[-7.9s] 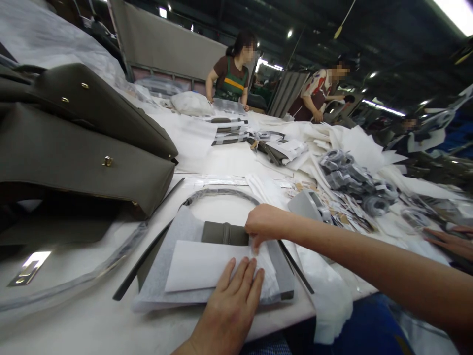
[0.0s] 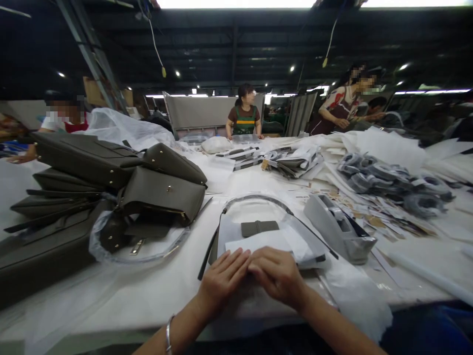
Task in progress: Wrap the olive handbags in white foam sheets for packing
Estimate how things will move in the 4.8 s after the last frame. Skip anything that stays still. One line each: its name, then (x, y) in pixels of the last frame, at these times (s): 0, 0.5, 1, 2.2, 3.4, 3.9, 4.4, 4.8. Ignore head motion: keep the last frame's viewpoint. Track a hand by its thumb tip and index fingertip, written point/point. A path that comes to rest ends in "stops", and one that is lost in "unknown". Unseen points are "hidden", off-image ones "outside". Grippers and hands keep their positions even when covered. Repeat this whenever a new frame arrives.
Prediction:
narrow white foam strip: (248, 306) (238, 216) (235, 216) (233, 243) (243, 253) (244, 255) (241, 301) (240, 301)
right hand: (251, 265)/(248, 269) (233, 212)/(238, 211) (232, 207)/(234, 210) (234, 254)/(224, 255) (249, 234)/(245, 230) (236, 232)/(241, 240) (261, 290)/(249, 279) (248, 325)/(234, 314)

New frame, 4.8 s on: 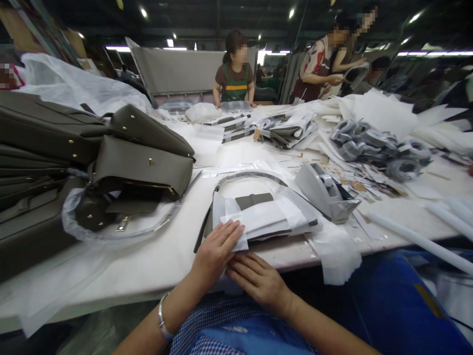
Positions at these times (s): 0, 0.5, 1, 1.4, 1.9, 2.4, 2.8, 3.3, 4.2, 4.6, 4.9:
narrow white foam strip: (233, 261) (235, 291) (243, 306) (238, 232) (236, 229) (233, 222) (232, 212) (230, 210) stops
piece of clear tape: hidden hidden hidden hidden hidden hidden hidden hidden (360, 214) (365, 216) (299, 219)
left hand: (233, 244)/(243, 227) (234, 244)/(244, 228) (232, 243)/(244, 228) (231, 245)/(238, 237) (232, 246)/(231, 226) (234, 236)/(238, 227) (236, 240)/(240, 221) (240, 245)/(239, 221) (238, 247)/(239, 223) (237, 244)/(239, 221) (237, 240)/(238, 218)
right hand: (241, 279)/(228, 272) (247, 300)/(232, 294) (259, 303)/(240, 303) (247, 221)/(235, 222) (234, 216)/(236, 219) (231, 209)/(235, 203) (241, 201)/(239, 196) (331, 182)/(335, 190) (362, 213)/(362, 221) (377, 223)/(366, 220) (304, 222)/(295, 221)

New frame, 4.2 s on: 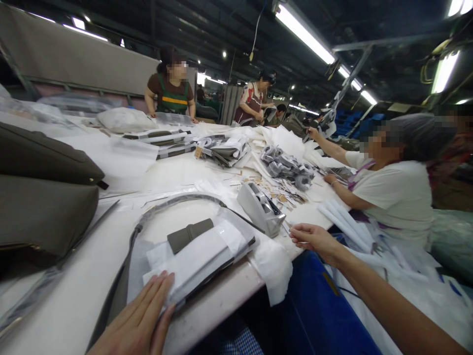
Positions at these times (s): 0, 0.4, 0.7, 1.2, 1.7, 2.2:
narrow white foam strip: (159, 258) (159, 258) (156, 261) (151, 275) (152, 271) (149, 263)
piece of clear tape: (287, 228) (290, 230) (242, 253) (158, 262) (155, 260) (156, 241)
left hand: (172, 315)/(172, 277) (169, 313)/(172, 277) (168, 310)/(169, 273) (164, 309)/(167, 279) (165, 307)/(170, 281) (166, 304)/(168, 282)
right hand: (288, 229)/(289, 233) (298, 235)/(291, 234) (247, 256)/(239, 256) (163, 258)/(164, 260) (159, 259)/(161, 252) (154, 243)/(159, 233)

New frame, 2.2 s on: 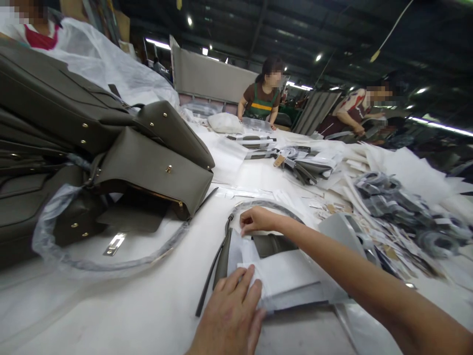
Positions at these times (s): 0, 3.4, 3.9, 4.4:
coiled wrapped shoulder strap: hidden (426, 204) (443, 192) (416, 248)
right hand: (242, 236)/(245, 229) (420, 205)/(425, 198) (431, 194)/(427, 198) (462, 236)/(413, 247)

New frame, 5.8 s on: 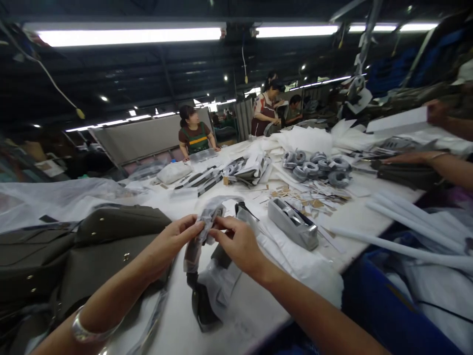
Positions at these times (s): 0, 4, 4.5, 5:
brown cardboard hang tag: hidden (321, 228) (322, 228) (252, 221)
right hand: (209, 230)/(205, 224) (328, 226)/(331, 227) (333, 227)/(326, 229) (264, 229)/(260, 228)

